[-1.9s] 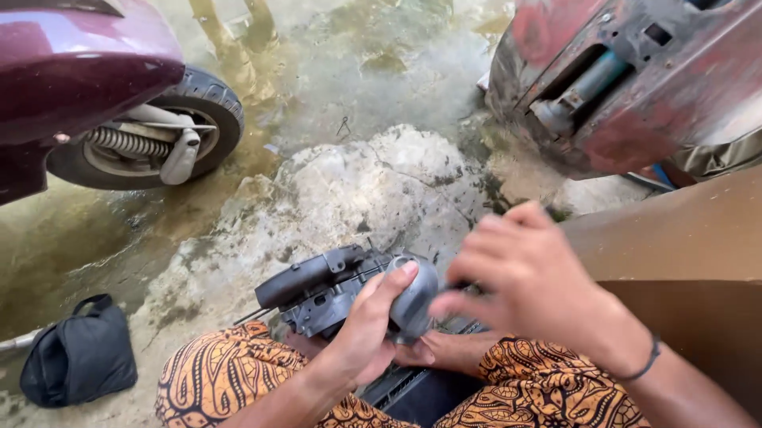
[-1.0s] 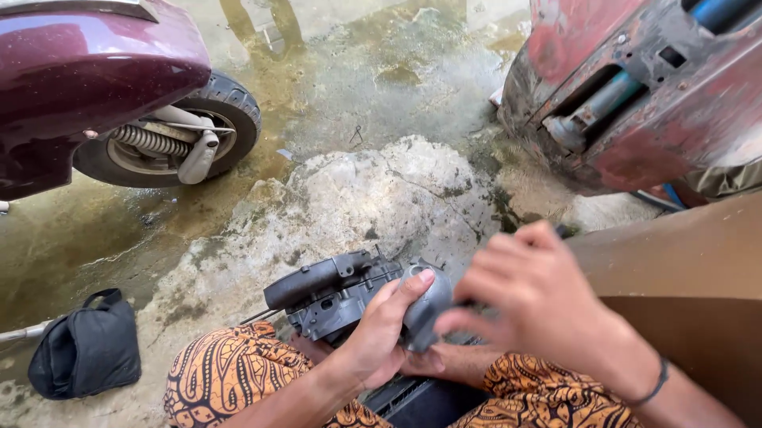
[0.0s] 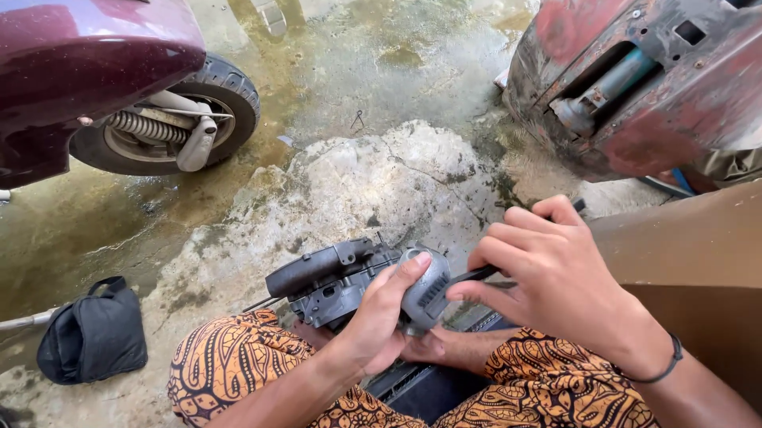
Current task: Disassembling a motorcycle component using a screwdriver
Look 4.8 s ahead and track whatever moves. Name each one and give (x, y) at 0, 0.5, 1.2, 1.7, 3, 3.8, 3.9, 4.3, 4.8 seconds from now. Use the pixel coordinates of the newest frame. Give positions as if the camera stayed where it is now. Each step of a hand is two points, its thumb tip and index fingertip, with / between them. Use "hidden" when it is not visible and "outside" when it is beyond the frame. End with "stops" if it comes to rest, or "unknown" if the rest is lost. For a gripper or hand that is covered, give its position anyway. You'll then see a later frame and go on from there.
small black cleaning brush: (479, 275) (483, 272) (485, 269) (484, 272) (463, 309) (455, 317) (480, 281) (465, 305) (461, 307)
left hand: (426, 257)/(432, 278) (433, 261)/(438, 277) (434, 261)/(437, 278) (421, 247)/(446, 285) (431, 255)/(446, 283) (429, 259)/(430, 288) (427, 258)/(444, 288) stops
right hand: (447, 297)/(484, 273) (448, 299)/(484, 271) (451, 290)/(488, 266) (450, 298)/(488, 270) (429, 341)/(466, 306) (424, 350)/(462, 314) (443, 316)/(480, 281) (432, 332)/(478, 300) (429, 337)/(470, 305)

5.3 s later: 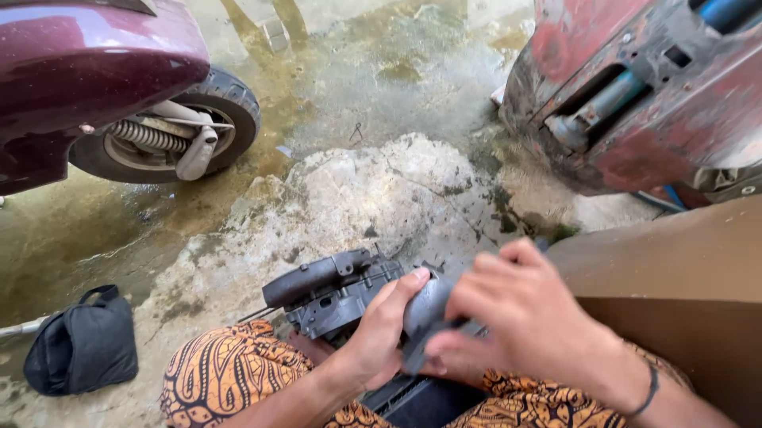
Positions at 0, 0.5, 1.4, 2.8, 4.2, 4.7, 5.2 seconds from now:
small black cleaning brush: (456, 323) (455, 326) (477, 311) (483, 281) (461, 318) (471, 313) (478, 309)
right hand: (422, 354)/(459, 317) (421, 358)/(461, 321) (432, 339)/(473, 305) (447, 311)/(486, 279) (425, 350)/(460, 313) (426, 343)/(468, 307) (432, 341)/(473, 305)

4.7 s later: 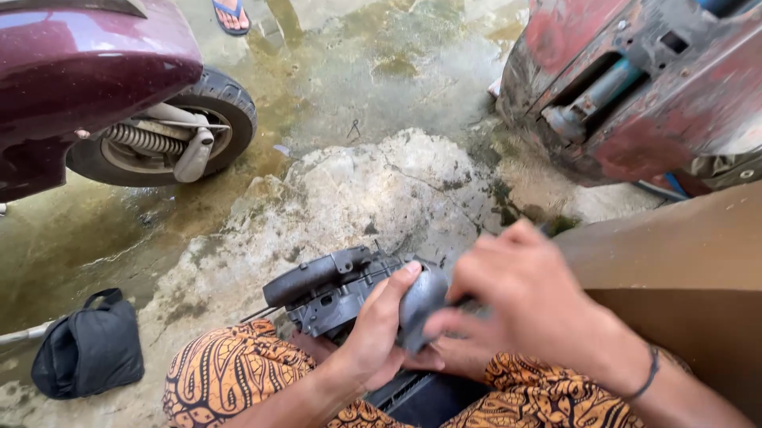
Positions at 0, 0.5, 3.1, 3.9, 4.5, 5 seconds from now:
rounded grey metal engine cover: (421, 302) (420, 303) (360, 279) (443, 315) (429, 305) (439, 306)
small black cleaning brush: (466, 304) (474, 301) hidden (517, 335) (523, 303) (519, 292)
left hand: (416, 265)/(434, 294) (413, 263)/(436, 290) (339, 241)/(382, 259) (435, 267)/(456, 289) (418, 266)/(441, 287) (429, 264)/(453, 286)
right hand: (422, 336)/(463, 299) (428, 333)/(468, 297) (686, 411)/(704, 375) (468, 334)/(521, 314) (471, 317)/(518, 299) (484, 310)/(525, 293)

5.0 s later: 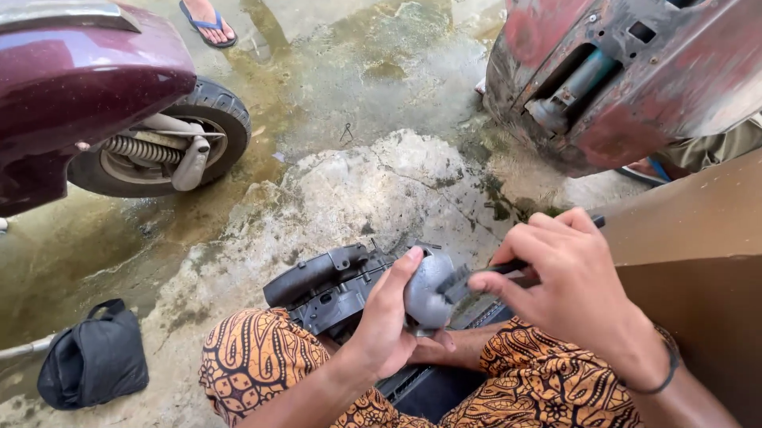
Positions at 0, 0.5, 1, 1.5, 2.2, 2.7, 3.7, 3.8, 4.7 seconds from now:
rounded grey metal engine cover: (430, 289) (447, 275) (611, 264) (602, 275) (601, 277) (598, 276) (577, 241) (568, 243) (448, 282)
small black cleaning brush: (502, 269) (473, 296) (630, 244) (608, 253) (608, 257) (608, 258) (605, 229) (594, 231) (435, 269)
left hand: (418, 249)/(442, 270) (421, 263)/(455, 253) (158, 157)/(174, 112) (89, 81)/(100, 49) (135, 130)/(142, 120) unknown
right hand: (470, 286)/(509, 270) (449, 318)/(445, 236) (584, 292)/(604, 231) (578, 295)/(594, 236) (579, 299)/(594, 241) (577, 300)/(595, 240) (557, 262)/(585, 203) (549, 264)/(575, 205) (448, 309)/(423, 251)

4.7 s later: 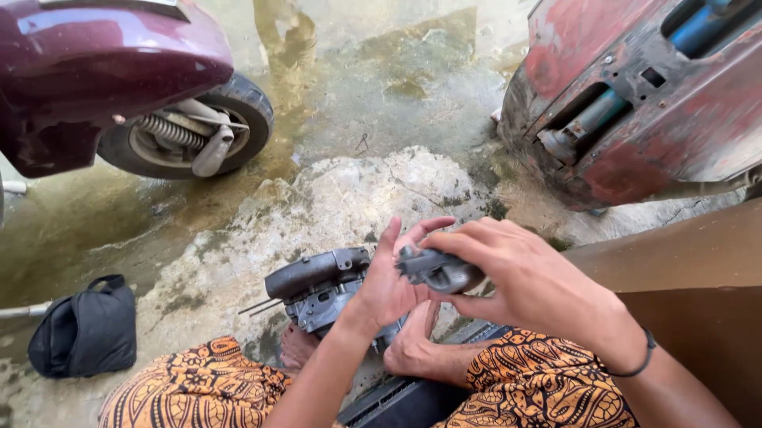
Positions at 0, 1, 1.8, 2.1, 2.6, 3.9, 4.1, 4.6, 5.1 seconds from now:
rounded grey metal engine cover: (446, 273) (427, 242) (418, 237) (421, 250) (423, 244) (424, 247) (422, 246) (413, 249) (404, 243)
small black cleaning brush: (436, 260) (478, 257) (488, 240) (468, 234) (482, 225) (445, 289) (444, 285) (446, 276) (445, 253)
left hand: (403, 219)/(447, 227) (402, 256)/(425, 208) (390, 260)/(407, 201) (380, 222)/(411, 201) (400, 256)/(414, 200) (403, 264)/(412, 211) (403, 258)/(411, 209) (393, 261)/(397, 216) (384, 252)/(384, 218)
right hand: (444, 300)/(427, 241) (450, 253)/(468, 248) (449, 259)/(463, 251) (449, 242)/(469, 239) (464, 242)/(479, 248) (449, 287)/(462, 282) (446, 280)/(456, 269) (442, 279)/(459, 279) (440, 273)/(449, 271)

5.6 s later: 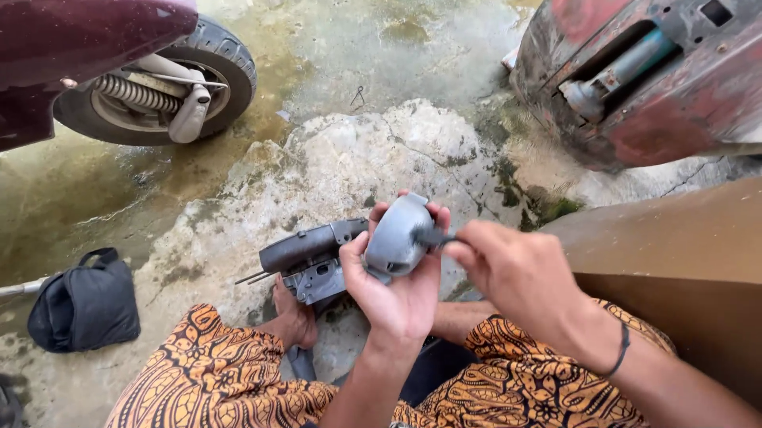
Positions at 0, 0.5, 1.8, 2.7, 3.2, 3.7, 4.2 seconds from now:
rounded grey metal engine cover: (396, 238) (404, 240) (408, 250) (421, 251) stops
small black cleaning brush: (454, 241) (437, 270) (448, 264) (466, 269) (452, 276) (456, 269) (460, 250)
left hand: (366, 234)/(383, 213) (365, 235)/(411, 201) (372, 259)/(386, 220) (386, 265)/(396, 222) (386, 263)/(396, 220) (392, 265)/(399, 221) (393, 266)/(399, 222)
right hand: (446, 265)/(463, 263) (440, 271)/(447, 254) (452, 271)/(469, 268) (455, 271)/(478, 267) (453, 277)/(473, 270) (449, 284)/(478, 282) (447, 279)/(476, 269)

